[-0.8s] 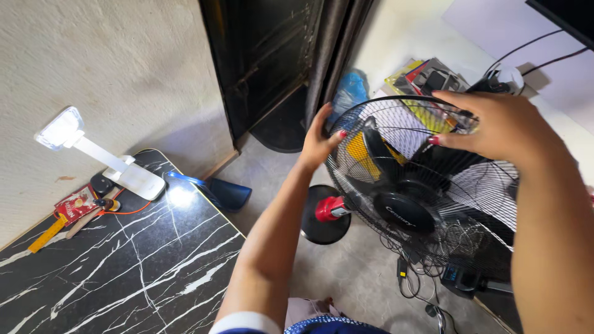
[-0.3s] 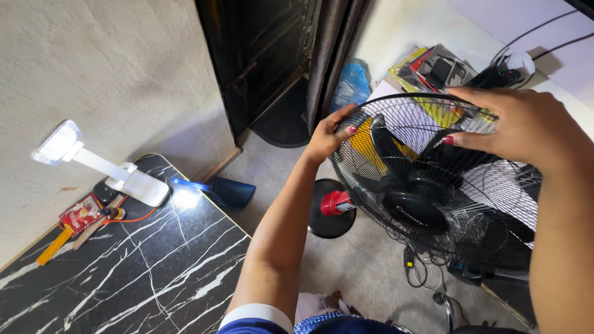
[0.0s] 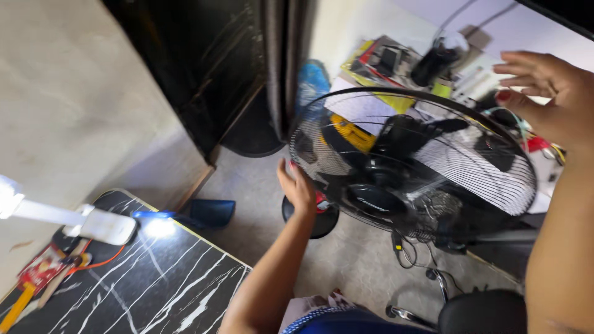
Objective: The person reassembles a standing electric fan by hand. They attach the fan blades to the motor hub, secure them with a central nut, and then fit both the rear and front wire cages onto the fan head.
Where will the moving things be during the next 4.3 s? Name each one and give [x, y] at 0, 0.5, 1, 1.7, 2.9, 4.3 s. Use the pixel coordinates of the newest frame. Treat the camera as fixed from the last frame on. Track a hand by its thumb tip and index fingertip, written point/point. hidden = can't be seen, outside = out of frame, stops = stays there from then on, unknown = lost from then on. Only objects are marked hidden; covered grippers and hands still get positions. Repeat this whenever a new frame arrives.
black and red standing fan: [399, 172] [388, 159] [365, 163] [361, 165] [372, 160] [374, 141]
left hand: [295, 164]/[284, 159] [378, 202]/[342, 196] [383, 210]/[345, 195] [380, 213]/[347, 200] [385, 212]/[347, 205] [318, 244]/[319, 244]
right hand: [497, 98]/[508, 56] [426, 144]/[422, 132] [422, 139]/[421, 110] [410, 129]/[408, 112] [431, 152]/[440, 128] [336, 204]/[346, 189]

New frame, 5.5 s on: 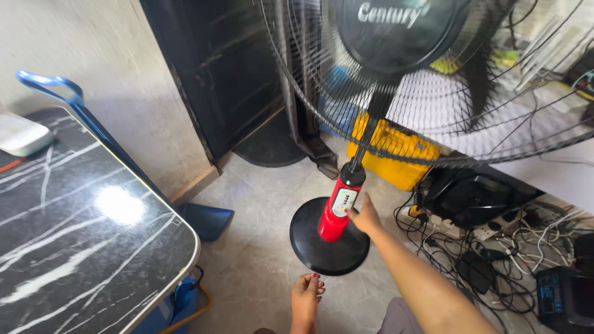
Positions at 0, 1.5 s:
left hand: [315, 278]/[318, 280] outside
right hand: [344, 210]/[364, 189] outside

